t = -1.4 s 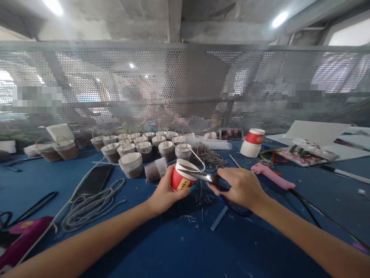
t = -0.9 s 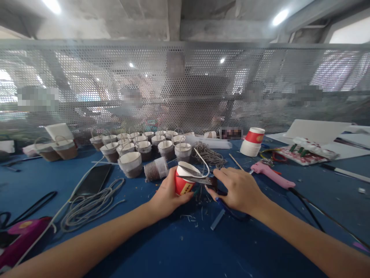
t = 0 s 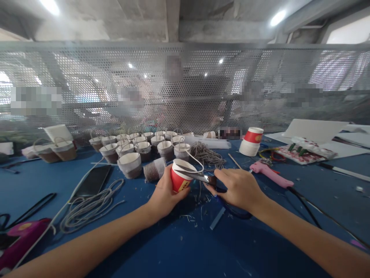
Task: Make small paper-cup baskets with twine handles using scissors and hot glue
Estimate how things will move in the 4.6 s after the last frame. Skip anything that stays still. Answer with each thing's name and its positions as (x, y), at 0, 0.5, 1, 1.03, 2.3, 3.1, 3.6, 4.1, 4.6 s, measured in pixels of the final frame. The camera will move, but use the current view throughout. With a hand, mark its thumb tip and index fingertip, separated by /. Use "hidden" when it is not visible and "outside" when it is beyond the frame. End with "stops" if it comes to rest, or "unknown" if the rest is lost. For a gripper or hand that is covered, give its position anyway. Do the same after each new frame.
left hand: (188, 187)/(179, 165) (187, 187)/(177, 163) (188, 189)/(180, 165) (188, 189)/(179, 165) (186, 187)/(179, 163) (188, 186)/(176, 164) (190, 194)/(181, 167) (188, 188)/(177, 164) (187, 187)/(176, 163)

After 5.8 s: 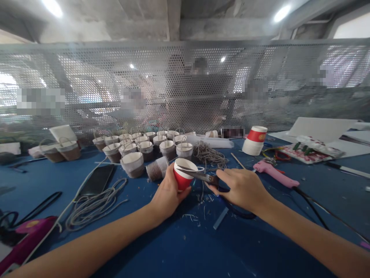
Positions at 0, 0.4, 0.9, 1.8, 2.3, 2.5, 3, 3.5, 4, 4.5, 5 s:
blue-handled scissors: (212, 180) (212, 183) (211, 183) (211, 182) (212, 182) (212, 183) (223, 173) (219, 175) (218, 178) (220, 173) (221, 175)
left hand: (189, 186)/(179, 162) (191, 188)/(184, 165) (190, 187)/(182, 165) (190, 185)/(184, 166) (190, 186)/(184, 167) (190, 186)/(185, 166) (193, 188)/(183, 163) (191, 188)/(182, 164) (190, 191)/(181, 164) stops
right hand: (210, 182)/(220, 179) (210, 187)/(216, 179) (210, 187)/(218, 182) (209, 186)/(217, 176) (211, 185)/(217, 179) (210, 184)/(218, 181) (217, 173)/(222, 175) (214, 178)/(220, 175) (215, 180)/(218, 176) (214, 175)/(222, 175) (216, 178)/(223, 176)

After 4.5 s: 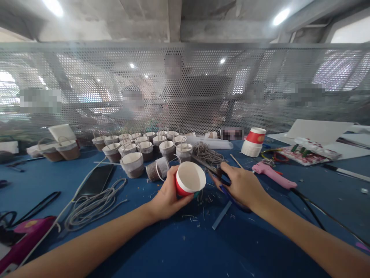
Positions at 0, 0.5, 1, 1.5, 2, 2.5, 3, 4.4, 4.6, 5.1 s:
blue-handled scissors: (220, 174) (220, 176) stops
left hand: (191, 193)/(184, 167) (191, 194)/(184, 165) (191, 198)/(186, 168) (190, 202)/(189, 170) (189, 202)/(189, 170) (190, 206)/(190, 172) (194, 203)/(189, 170) (191, 199)/(192, 175) (192, 198)/(193, 175) (190, 202)/(193, 177)
right hand: (214, 176)/(222, 175) (216, 179)/(223, 177) (215, 182)/(220, 179) (215, 178)/(223, 178) (215, 182)/(221, 179) (212, 182)/(222, 184) (213, 180)/(222, 178) (214, 179)/(225, 180) (214, 179)/(224, 180) (214, 181)/(223, 182)

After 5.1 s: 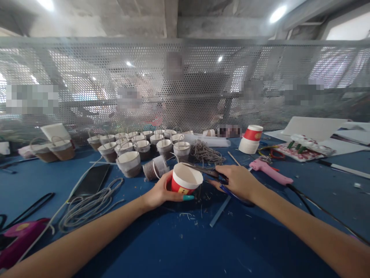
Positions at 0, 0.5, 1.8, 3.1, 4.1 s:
red and white paper cup: (186, 179) (186, 179) (188, 187) stops
left hand: (187, 200)/(190, 175) (185, 199)/(191, 178) (181, 210)/(194, 182) stops
right hand: (211, 179)/(220, 180) (211, 178)/(220, 176) (209, 185)/(217, 181) stops

